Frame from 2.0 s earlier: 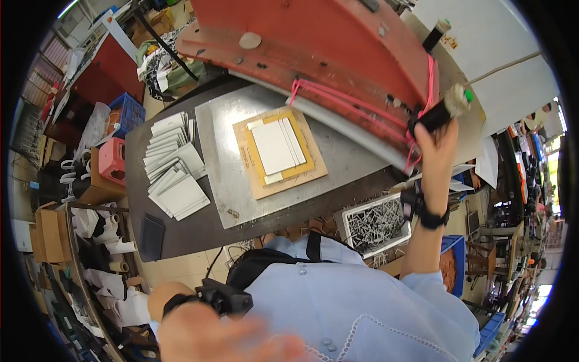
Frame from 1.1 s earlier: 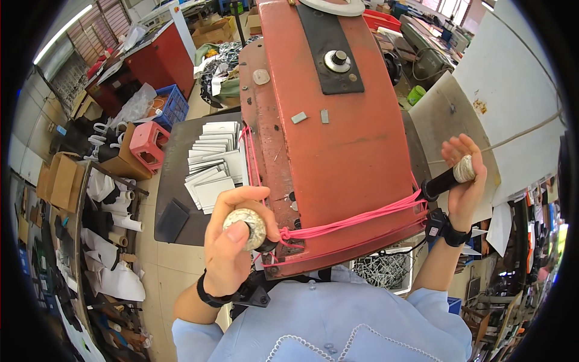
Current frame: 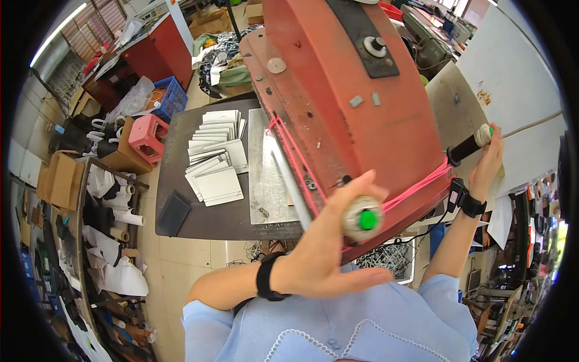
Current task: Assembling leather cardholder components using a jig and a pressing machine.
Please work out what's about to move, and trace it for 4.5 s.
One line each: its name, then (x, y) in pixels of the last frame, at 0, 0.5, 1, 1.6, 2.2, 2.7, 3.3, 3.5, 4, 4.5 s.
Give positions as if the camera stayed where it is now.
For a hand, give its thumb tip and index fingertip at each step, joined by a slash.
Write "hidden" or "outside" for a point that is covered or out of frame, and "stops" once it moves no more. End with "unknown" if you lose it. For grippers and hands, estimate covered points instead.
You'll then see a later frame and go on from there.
red press swing arm: (353, 118) (372, 84) (371, 65) stops
black and white leather cardholder: hidden (321, 161) (314, 157) (325, 185) (318, 193) (307, 187) (325, 212) (313, 202) (298, 201) (225, 199)
thin black leather trim strip: hidden hidden hidden (316, 148) (319, 157) (396, 210) hidden hidden hidden hidden
left hand: (383, 273)/(369, 179) (320, 188)/(320, 172) (311, 180)/(315, 168) (290, 156)/(300, 159) (305, 187)/(300, 176) (297, 185)/(299, 167) (331, 207)/(329, 165) (301, 197)/(300, 182) (279, 193)/(282, 181) (207, 199)/(202, 190)
right hand: (500, 133)/(489, 123) (487, 170)/(454, 149) (385, 168)/(392, 145) (347, 168)/(341, 159) (342, 176)/(337, 168) (409, 219)/(406, 216) (357, 208)/(351, 200) (343, 196)/(339, 192) (327, 189)/(324, 186) (322, 190)/(319, 178)

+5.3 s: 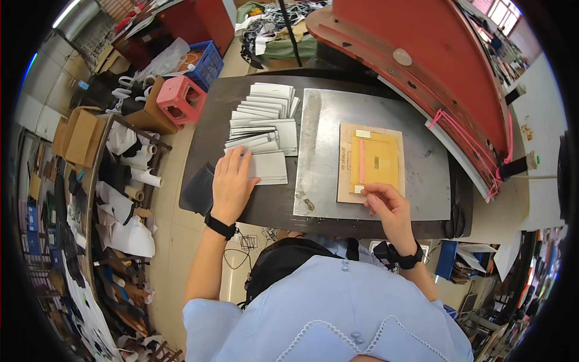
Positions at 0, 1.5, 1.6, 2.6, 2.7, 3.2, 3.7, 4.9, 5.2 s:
black and white leather cardholder: (266, 168) (331, 185) (334, 182) (373, 163) stops
black and white leather cardholder: hidden (335, 218) (336, 220) (262, 190) stops
left hand: (254, 180)/(250, 151) (326, 213)/(326, 185) (325, 215)/(326, 187) (354, 181)/(360, 162) (354, 181)/(360, 161) (351, 172)/(360, 161) (356, 179)/(361, 162) (361, 178)/(372, 162) (360, 179)/(372, 162)
right hand: (371, 197)/(365, 188) (353, 193)/(352, 186) (355, 192)/(354, 186) (388, 167)/(388, 157) stops

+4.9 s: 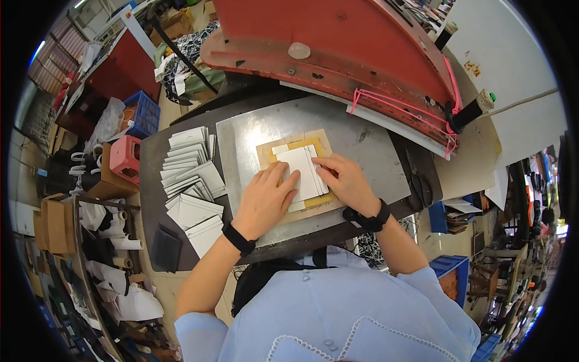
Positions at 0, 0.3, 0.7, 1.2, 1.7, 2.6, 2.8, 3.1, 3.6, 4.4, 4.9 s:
red press swing arm: (344, 47) (344, 47) (344, 47) (344, 47) (344, 47) (345, 48) (343, 53) (364, 98) (336, 126) (303, 149) (316, 137)
right hand: (321, 171)/(316, 161) (321, 172)/(316, 162) (314, 176)/(313, 162) (314, 177)/(312, 164) (325, 200)/(317, 184) (463, 100)/(471, 92) (460, 114)/(471, 105) (444, 174)/(463, 151) (499, 135)/(486, 112) (468, 169)/(444, 166) (493, 132)/(469, 121)

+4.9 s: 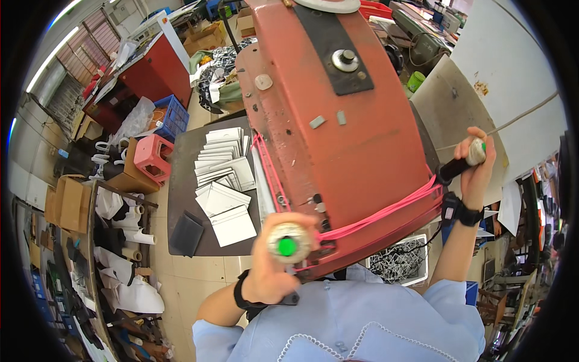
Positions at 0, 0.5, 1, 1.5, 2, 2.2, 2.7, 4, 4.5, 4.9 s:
red press swing arm: (339, 136) (367, 100) (368, 71) stops
black and white leather cardholder: (329, 174) (329, 174) (327, 171) (332, 159) (328, 200) (309, 175) (333, 193) (265, 226) (186, 233) (188, 231)
thin black leather trim strip: hidden hidden hidden hidden (332, 212) (345, 214) hidden hidden hidden hidden
left hand: (284, 284)/(304, 216) (340, 220)/(342, 197) (321, 196)/(322, 184) (300, 163)/(299, 149) (310, 177)/(317, 180) (289, 164)/(294, 162) (322, 184)/(325, 172) (249, 226)/(257, 216) (182, 228)/(172, 217) (208, 234)/(190, 224)
right hand: (490, 136)/(469, 128) (489, 180)/(454, 154) (456, 142)/(468, 129) (347, 165)/(343, 159) (349, 202)/(337, 190) (370, 220)/(360, 215) (424, 226)/(425, 215) (301, 238)/(289, 231) (283, 239)/(276, 231) (292, 235)/(284, 228)

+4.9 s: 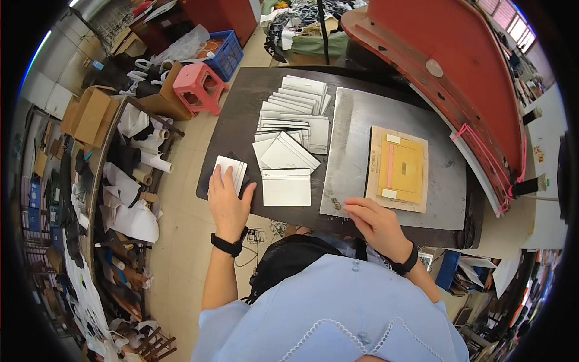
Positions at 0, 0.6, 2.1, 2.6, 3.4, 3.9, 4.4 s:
black and white leather cardholder: (229, 176) (217, 180) (228, 171) stops
black and white leather cardholder: (286, 187) (286, 187) (267, 180) (398, 202) (409, 167) stops
left hand: (251, 185)/(234, 168) (203, 186)/(204, 180) (248, 187)/(245, 177) (381, 184)/(381, 166) (382, 182)/(390, 164) (380, 174)/(390, 162) (383, 181)/(390, 164)
right hand: (352, 218)/(348, 208) (362, 215)/(357, 207) (381, 217)/(376, 208) (407, 204)/(399, 201) (412, 180)/(413, 168) (413, 178)/(416, 164) (413, 179)/(411, 173)

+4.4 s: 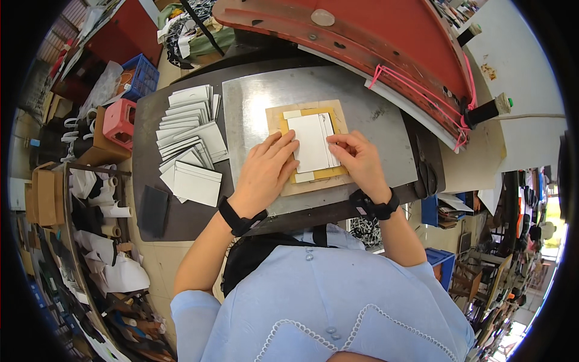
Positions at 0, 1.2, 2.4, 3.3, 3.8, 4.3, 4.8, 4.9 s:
red press swing arm: (371, 29) (371, 29) (371, 29) (370, 35) (364, 86) (337, 100) (333, 109) (333, 109)
left hand: (296, 165)/(298, 143) (302, 167)/(303, 144) (303, 164)/(311, 136) (328, 237)/(338, 223) (409, 288)/(425, 195) (229, 288)/(257, 230) (214, 294)/(252, 230) (211, 314)/(254, 231)
right hand: (333, 148)/(331, 142) (333, 150)/(327, 137) (340, 170)/(333, 151) (470, 132)/(483, 121) (512, 127)/(504, 110) (506, 146)/(489, 130) (498, 150)/(479, 138) (502, 147)/(482, 129)

